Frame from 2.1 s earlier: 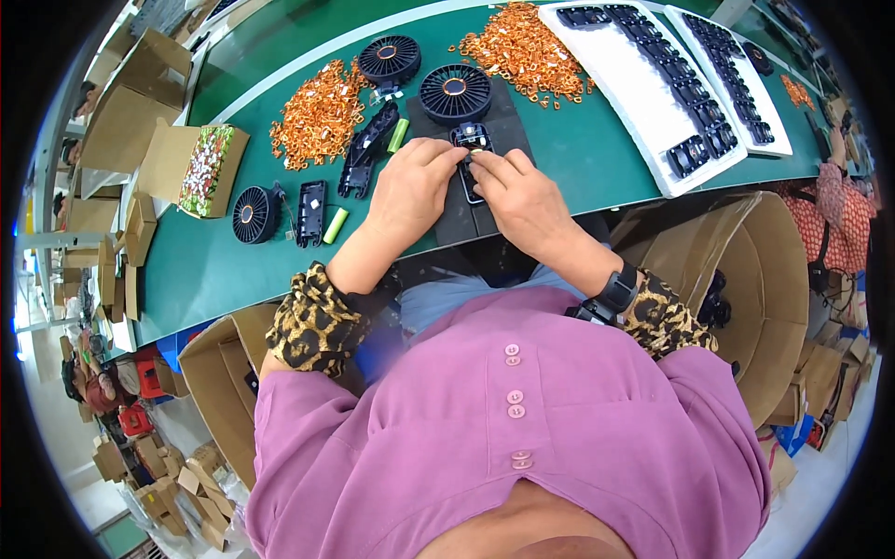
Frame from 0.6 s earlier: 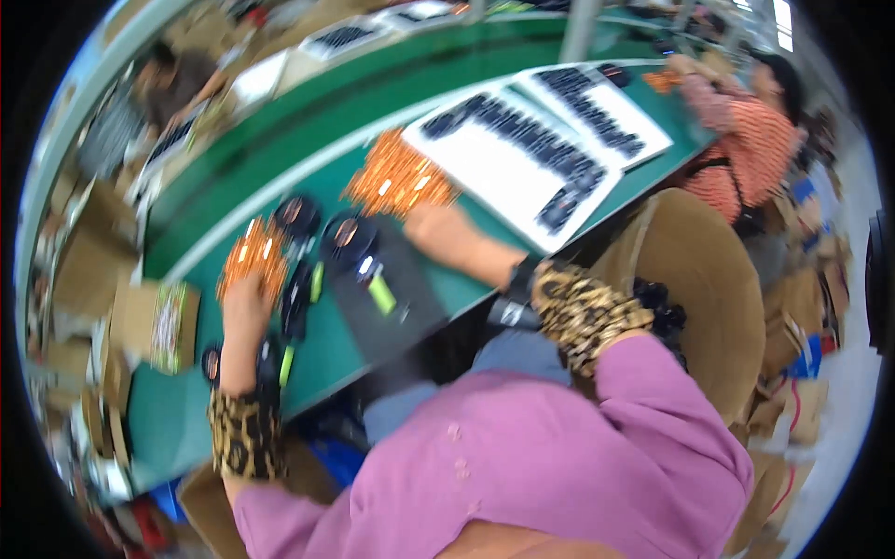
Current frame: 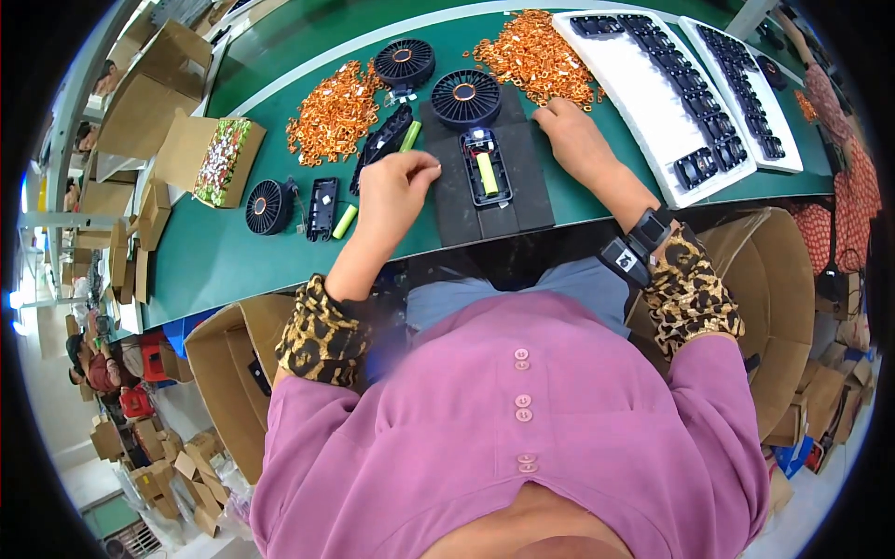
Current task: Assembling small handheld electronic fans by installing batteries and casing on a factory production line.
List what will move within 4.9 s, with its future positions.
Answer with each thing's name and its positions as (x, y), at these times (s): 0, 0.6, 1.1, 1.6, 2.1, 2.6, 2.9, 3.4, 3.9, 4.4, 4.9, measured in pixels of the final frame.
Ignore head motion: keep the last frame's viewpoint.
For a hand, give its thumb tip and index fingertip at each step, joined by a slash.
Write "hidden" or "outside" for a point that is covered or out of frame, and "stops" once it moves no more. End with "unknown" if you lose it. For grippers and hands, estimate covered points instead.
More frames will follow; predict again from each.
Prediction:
dark handle front cover: hidden hidden hidden hidden hidden (686, 167) (686, 167) (708, 136) (515, 165) (496, 153) (485, 158)
left hand: (435, 172)/(432, 165) (457, 148)/(449, 146) (457, 150)/(452, 144) (459, 150)/(456, 144) (451, 149)/(451, 145) (604, 119)/(597, 109) (698, 134)/(693, 126) (704, 91)/(701, 85) (493, 118)/(494, 110) (460, 178)/(477, 155) (452, 180)/(466, 158)
right hand: (552, 128)/(546, 122) (567, 132)/(559, 127) (523, 129)/(521, 122) (503, 135)/(499, 132) (499, 138)/(494, 135) (728, 172)/(731, 160) (741, 220)/(744, 210) (736, 197)/(727, 185) (540, 191)/(535, 166) (511, 177)/(513, 129) (493, 176)/(503, 132)

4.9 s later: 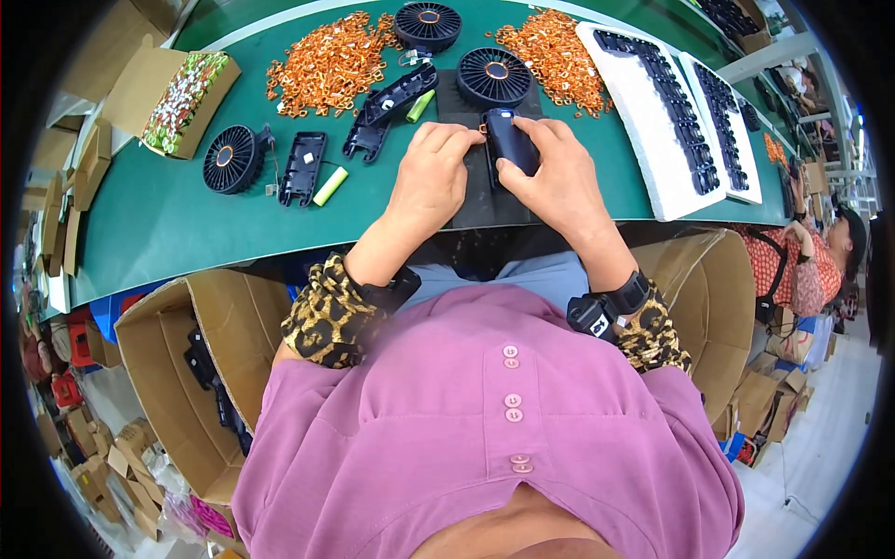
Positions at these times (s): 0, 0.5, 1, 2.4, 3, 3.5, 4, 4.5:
dark handheld fan: (496, 92) (496, 92) (498, 95) outside outside stops
black handle back casing: (302, 168) (302, 168) (302, 168) (302, 168) (302, 168) (432, 170) (391, 155) (404, 170)
left hand: (459, 159)/(481, 139) (450, 154)/(476, 136) (451, 150)/(475, 132) (222, 185)/(197, 175) (322, 161)/(286, 139) (427, 198)/(448, 141) (391, 171)/(355, 104) (393, 172)/(377, 117)
right hand: (506, 163)/(522, 121) (499, 165)/(517, 126) (496, 159)/(507, 142) outside (508, 258)/(455, 177) (457, 166)/(434, 134) (453, 159)/(461, 122) (431, 195)/(428, 186)

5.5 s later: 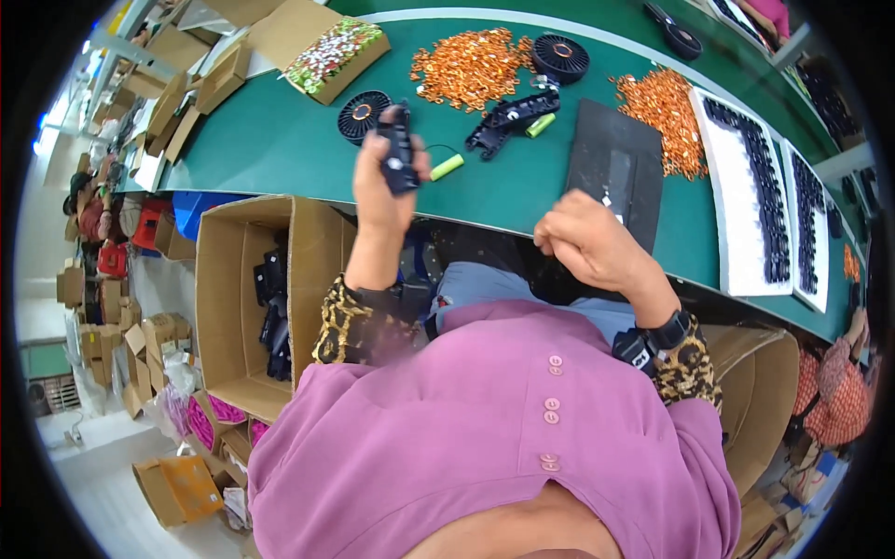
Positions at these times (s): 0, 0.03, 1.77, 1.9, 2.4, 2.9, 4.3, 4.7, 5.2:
round black fan head: (364, 117) (364, 117) (669, 123) (668, 127) (678, 165) (616, 122) stops
black handle back casing: (397, 151) (379, 154) (635, 198) (634, 201) (642, 247) (614, 192) (611, 203) stops
green cylindrical battery: (446, 168) (446, 168) (608, 253) (606, 250) (587, 298) (593, 260) (664, 253) (657, 252) (647, 251)
small wired circuit board: hidden hidden (619, 217) (620, 223) (620, 261) (625, 196) (625, 196) (630, 192) (637, 179)
left hand: (386, 140)/(397, 113) (358, 134)/(369, 114) (634, 163)/(642, 159) (642, 186)/(646, 170) (655, 212)/(657, 216) (586, 161)/(602, 145) (591, 235)/(615, 165) (590, 225)/(611, 158) (586, 229)/(600, 164)
right hand: (552, 230)/(547, 224) (549, 243)/(543, 238) (701, 141)/(699, 105) (697, 148)/(697, 114) (691, 152)/(701, 123) (626, 104)/(625, 100) (662, 255)/(655, 245) (645, 211)/(646, 197) (639, 188)/(641, 184)

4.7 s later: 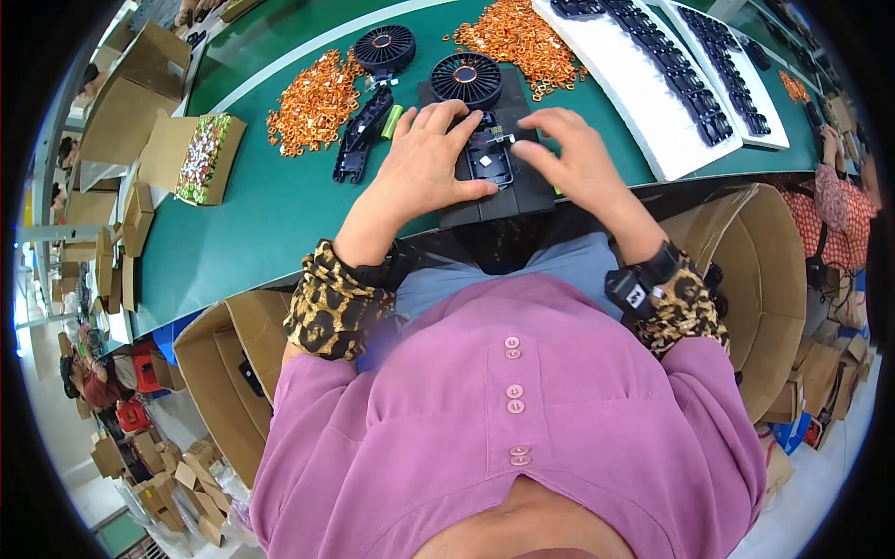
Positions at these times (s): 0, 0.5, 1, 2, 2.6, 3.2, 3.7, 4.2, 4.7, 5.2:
green cylindrical battery: (568, 180) (557, 184) hidden hidden hidden (538, 156) (540, 156) (521, 151) (506, 152) (491, 156)
small wired circuit board: (501, 138) (501, 121) (482, 118) (476, 121) (481, 121) stops
left hand: (489, 187)/(477, 114) (486, 193)/(469, 125) (488, 195)/(466, 138) (488, 196)/(466, 140) (468, 131)/(473, 119) (453, 145)/(483, 125) (454, 151)/(481, 123) (472, 151)/(516, 134) (479, 155)/(484, 137) (475, 141)/(486, 134)
right hand: (536, 146)/(530, 132) (517, 127)/(518, 122) (498, 117)/(501, 117) (496, 121)/(499, 119) (495, 121)/(498, 119) (534, 150)/(539, 129) (525, 166)/(548, 166) (537, 165)/(536, 149) (517, 159)/(516, 149) (498, 177)/(498, 154)

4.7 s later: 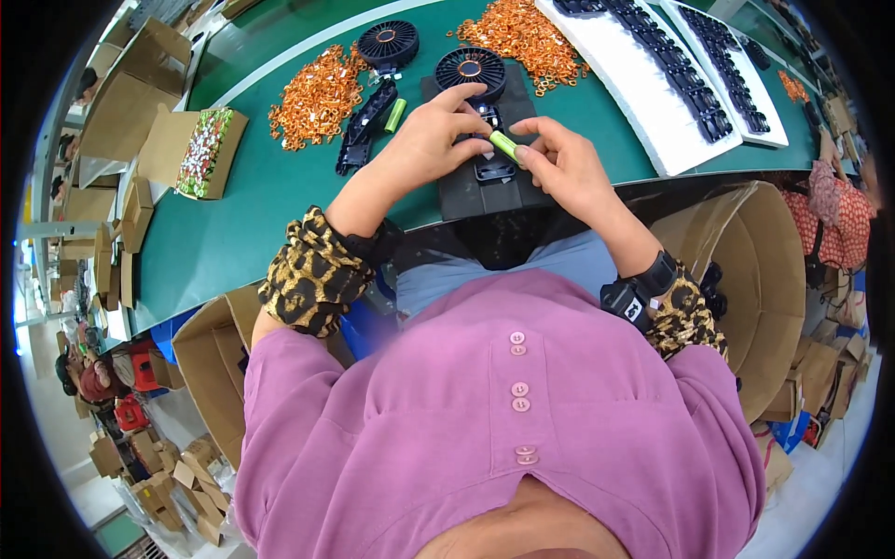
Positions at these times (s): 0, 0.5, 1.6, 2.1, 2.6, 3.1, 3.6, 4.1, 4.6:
green cylindrical battery: (508, 147) (493, 150) (490, 140) (491, 150) stops
left hand: (481, 149)/(486, 132) (477, 136)/(488, 129) (471, 131)/(475, 124) (461, 136)/(474, 128) (538, 72)/(541, 68) (529, 84)/(535, 80) (470, 104)/(474, 96) (457, 119)/(456, 113) (459, 123)/(458, 115)
right hand: (519, 153)/(518, 143) (500, 171)/(500, 148) (491, 173)/(481, 143) (532, 129)/(529, 111) (543, 99)/(548, 95) (592, 129)/(589, 125) (562, 120)/(562, 114) (541, 124)/(538, 117) (532, 114)/(530, 106)

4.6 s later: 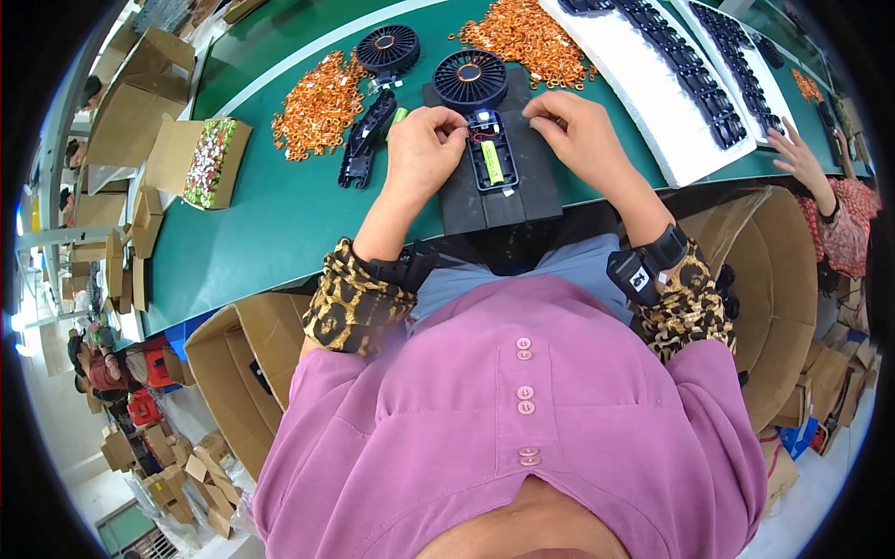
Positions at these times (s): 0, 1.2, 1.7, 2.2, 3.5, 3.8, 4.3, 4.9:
dark handle front cover: hidden (729, 130) (720, 105) (517, 176) (475, 149) (476, 149) (489, 167) (489, 167)
left hand: (462, 131)/(461, 122) (441, 136)/(446, 119) (479, 136)/(485, 128) (512, 115)/(521, 123) (437, 157)/(439, 140) (437, 157)/(439, 139) (477, 106)/(487, 75) (520, 203)/(511, 126)
right hand: (537, 121)/(534, 113) (590, 99)/(593, 93) (704, 108)/(706, 104) (560, 217)/(559, 203) (486, 160)/(500, 122) (496, 147)/(498, 123) (465, 106)/(453, 67) (475, 49)/(495, 17)

